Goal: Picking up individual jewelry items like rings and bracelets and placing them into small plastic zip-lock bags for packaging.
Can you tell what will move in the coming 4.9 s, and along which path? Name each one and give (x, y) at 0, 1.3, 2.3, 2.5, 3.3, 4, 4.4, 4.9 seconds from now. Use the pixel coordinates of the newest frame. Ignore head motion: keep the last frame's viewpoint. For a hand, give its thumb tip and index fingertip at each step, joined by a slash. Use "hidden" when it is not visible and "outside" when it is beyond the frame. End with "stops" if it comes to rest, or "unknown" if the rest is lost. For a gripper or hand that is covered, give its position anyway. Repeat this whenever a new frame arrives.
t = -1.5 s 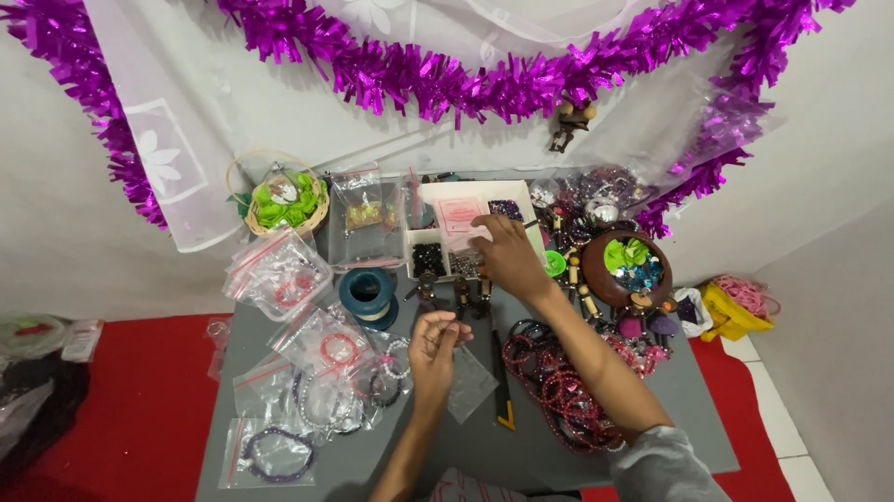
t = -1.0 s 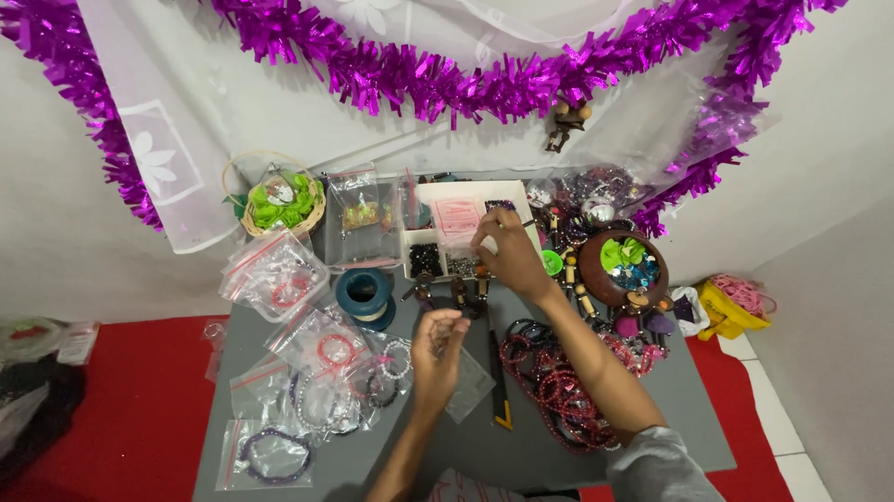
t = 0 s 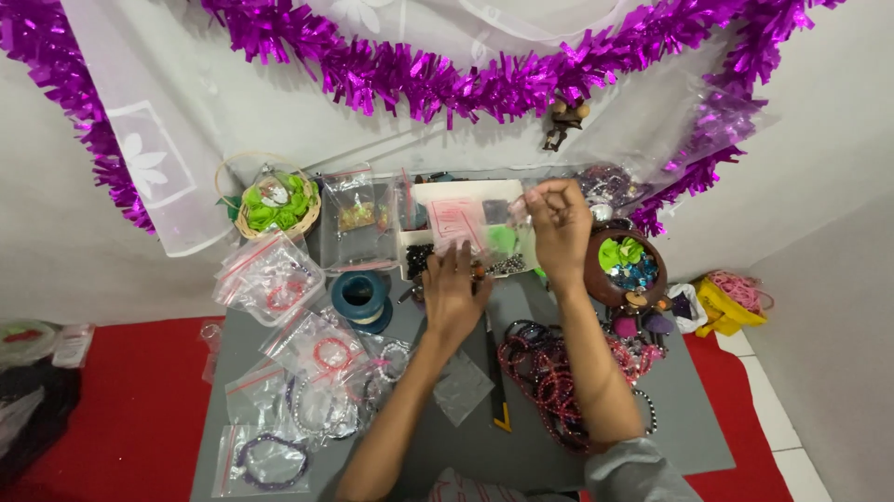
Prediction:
small clear zip-lock bag: (511, 223) (472, 265) (456, 266) (458, 266) (465, 273) (435, 305) (425, 299) (438, 292)
left hand: (494, 276)/(469, 244) (477, 279)/(474, 274) (430, 265)/(426, 270) (431, 270)/(425, 269) (478, 306)/(479, 273) (462, 329)/(449, 274) (454, 334)/(445, 262) (464, 324)/(452, 258)
right hand: (529, 192)/(534, 189) (479, 272)/(478, 271) (475, 274)/(495, 300) (485, 271)/(467, 280) (463, 295)/(479, 285) (561, 323)/(555, 304) (591, 381)/(596, 361) (584, 372)/(583, 369)

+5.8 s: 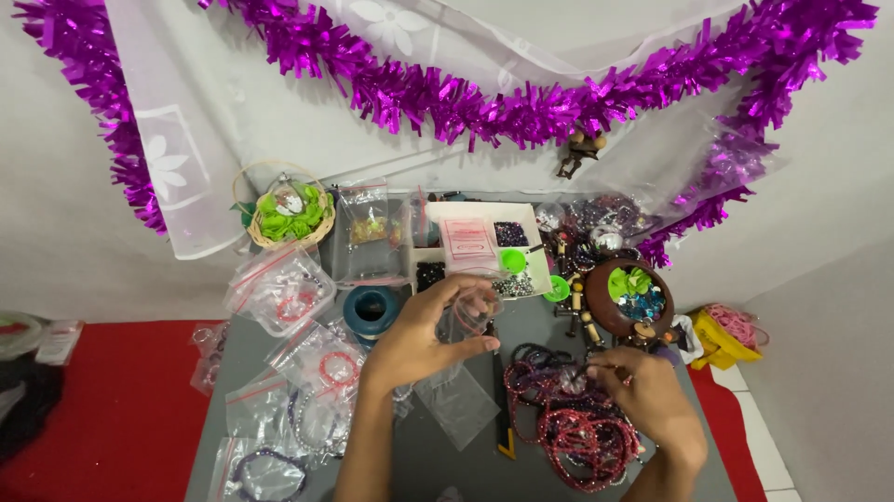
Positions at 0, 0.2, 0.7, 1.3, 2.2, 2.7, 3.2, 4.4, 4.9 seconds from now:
small clear zip-lock bag: (468, 312) (467, 310) (469, 302) (449, 291) (471, 303) (479, 308) (484, 301) stops
black bracelet with silver charm: (584, 376) (579, 343) (551, 270) (490, 284) (556, 290) (517, 280) (488, 300) (482, 301) (477, 307)
left hand: (497, 351)/(492, 288) (498, 345)/(492, 277) (502, 328)/(498, 274) (474, 282)/(461, 261) (501, 326)/(477, 276) (512, 328)/(481, 269) (507, 321)/(477, 265) (500, 315)/(477, 267) (514, 330)/(470, 252)
right hand: (598, 376)/(595, 364) (599, 341)/(594, 322) (587, 276)/(573, 260) (511, 290)/(506, 272) (579, 278)/(576, 265) (559, 263)/(554, 251) (502, 276)/(500, 271) (501, 292)/(483, 291) (506, 295)/(494, 293)

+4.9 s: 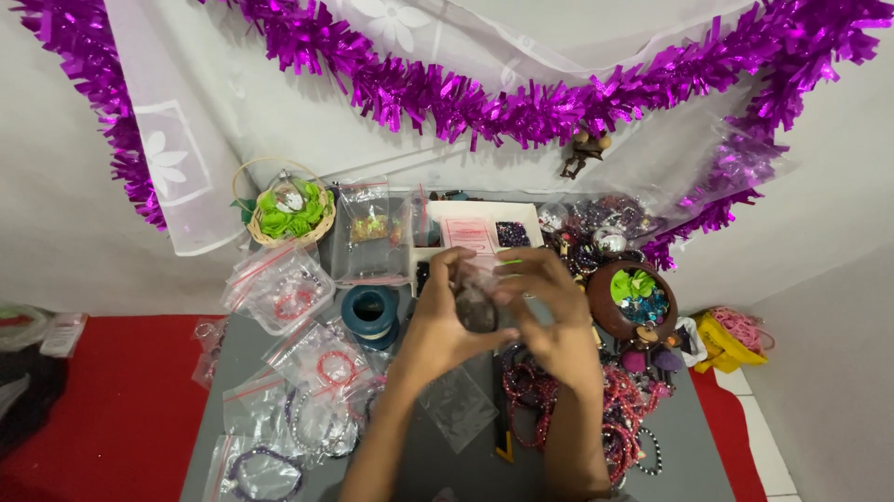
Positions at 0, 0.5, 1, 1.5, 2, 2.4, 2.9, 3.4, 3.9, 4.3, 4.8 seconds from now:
small clear zip-lock bag: (479, 298) (494, 313) (489, 308) (483, 292) (480, 291) (478, 291) (475, 301) (477, 309) (481, 307) stops
black bracelet with silver charm: (476, 310) (495, 324) (486, 323) (482, 303) (480, 302) (478, 298) (475, 314) (478, 324) (482, 319) (487, 322) (484, 314)
left hand: (514, 334)/(469, 253) (458, 282)/(463, 251) (470, 274)/(466, 267) (481, 281)/(470, 258) (474, 270)/(467, 259) (455, 264)/(453, 259) (451, 263)/(450, 266) (449, 268)/(454, 274) (458, 271)/(465, 278) (471, 275)/(477, 281) (481, 280)/(480, 285)
right hand: (506, 298)/(494, 296) (527, 289)/(514, 291) (528, 275)/(525, 269) (500, 275)/(506, 269) (498, 273)/(500, 267) (502, 264)/(501, 261) (500, 269)/(500, 265) (503, 275)/(505, 273) (489, 284)/(496, 271) (491, 283)/(492, 285) (487, 286)/(487, 288)

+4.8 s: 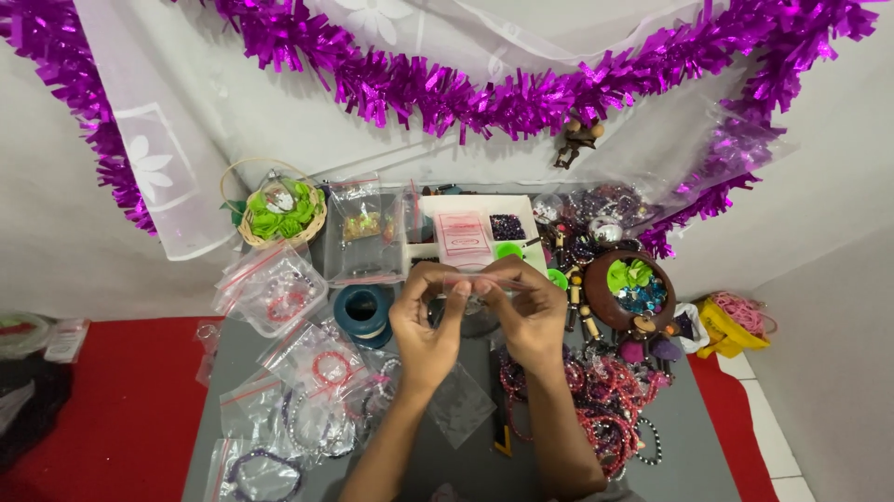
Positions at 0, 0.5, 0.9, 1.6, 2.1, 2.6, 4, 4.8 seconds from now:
small clear zip-lock bag: (474, 301) (474, 297) (471, 294) (464, 296) (470, 293) (474, 291) (412, 246) (403, 219)
black bracelet with silver charm: (475, 312) (473, 304) (473, 303) (467, 306) (469, 299) (473, 301) (410, 258) hidden
left hand: (470, 278)/(469, 283) (462, 278)/(461, 284) (460, 277)/(458, 283) (447, 270)/(446, 283) (452, 272)/(453, 285) (478, 281)/(479, 279) (332, 285)/(319, 271) (364, 283)/(344, 264)
right hand: (478, 283)/(477, 286) (481, 281)/(482, 282) (486, 277)/(490, 277) (500, 270)/(496, 272) (484, 280)/(487, 275) (478, 283)/(482, 275) (440, 249)/(444, 236) (394, 221)/(392, 200)

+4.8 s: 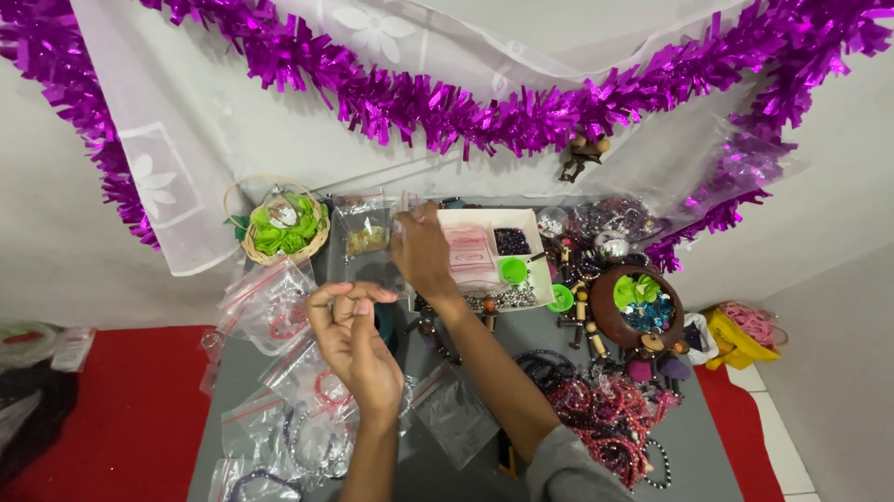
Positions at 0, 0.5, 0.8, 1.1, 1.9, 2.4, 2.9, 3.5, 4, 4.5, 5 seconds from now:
small clear zip-lock bag: (455, 416) (455, 416) (455, 416) (458, 417) (480, 348) (475, 333) (462, 322) (452, 323) (448, 333) (447, 320) (477, 337)
left hand: (368, 305)/(348, 287) (377, 309)/(356, 288) (393, 311)/(378, 292) (403, 305)/(395, 290) (453, 322)/(455, 313) (474, 326)/(450, 334) (482, 340)/(465, 333) (471, 318)/(475, 331) (451, 308)/(451, 331) (457, 312)/(451, 340) (449, 309)/(452, 281)
right hand: (399, 235)/(398, 214) (490, 374)/(498, 368) (477, 425)/(490, 401) (493, 410)/(485, 404) (529, 311)/(543, 276) (465, 332)/(479, 323) (482, 329)/(485, 323) (486, 307)/(486, 331) (486, 305)/(497, 315) (485, 317)/(476, 321) (515, 318)/(496, 306)

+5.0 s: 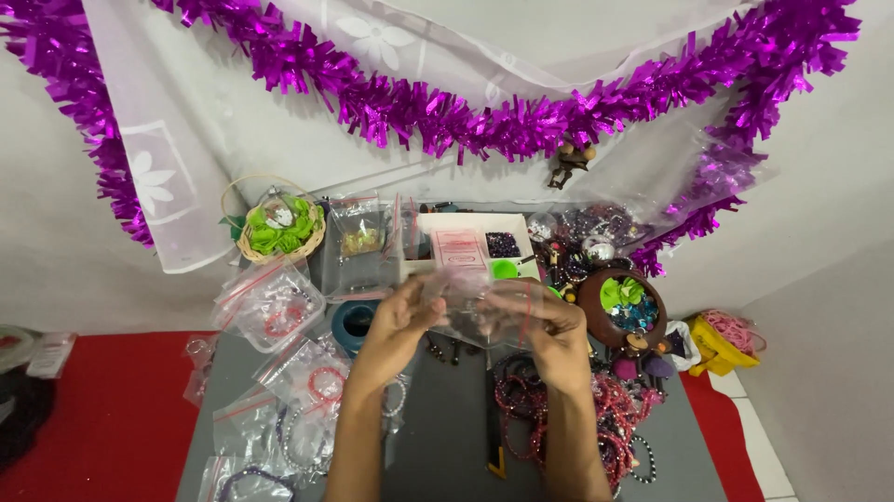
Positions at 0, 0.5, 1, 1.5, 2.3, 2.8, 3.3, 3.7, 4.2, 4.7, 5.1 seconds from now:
small clear zip-lock bag: (482, 308) (480, 315) (483, 310) (488, 332) (470, 327) (469, 340) (468, 333) (463, 331) (451, 328) (451, 343) (458, 345)
tangled black bead bracelets: hidden hidden hidden hidden hidden (603, 380) (584, 371) (582, 313) (551, 302) (477, 311) (471, 323)
pink bead bracelet: hidden hidden hidden hidden hidden hidden hidden (509, 389) (476, 399) stops
left hand: (448, 300)/(450, 275) (449, 305)/(424, 318) (447, 314)/(413, 248) (497, 357)/(493, 296) (488, 359)/(482, 285) (489, 365)/(483, 299) (486, 365)/(477, 296) (482, 362)/(472, 299) (477, 334)/(476, 302) (467, 311)/(459, 296) (486, 324)/(463, 300)
right hand: (511, 307)/(492, 297) (507, 314)/(498, 288) (519, 306)/(502, 298) (512, 340)/(484, 326) (613, 425)/(626, 407) (617, 387)/(614, 368) (616, 367)/(612, 349) (650, 286)/(646, 273) (629, 272)/(633, 258) (526, 319)/(516, 314) (486, 337)/(492, 317)

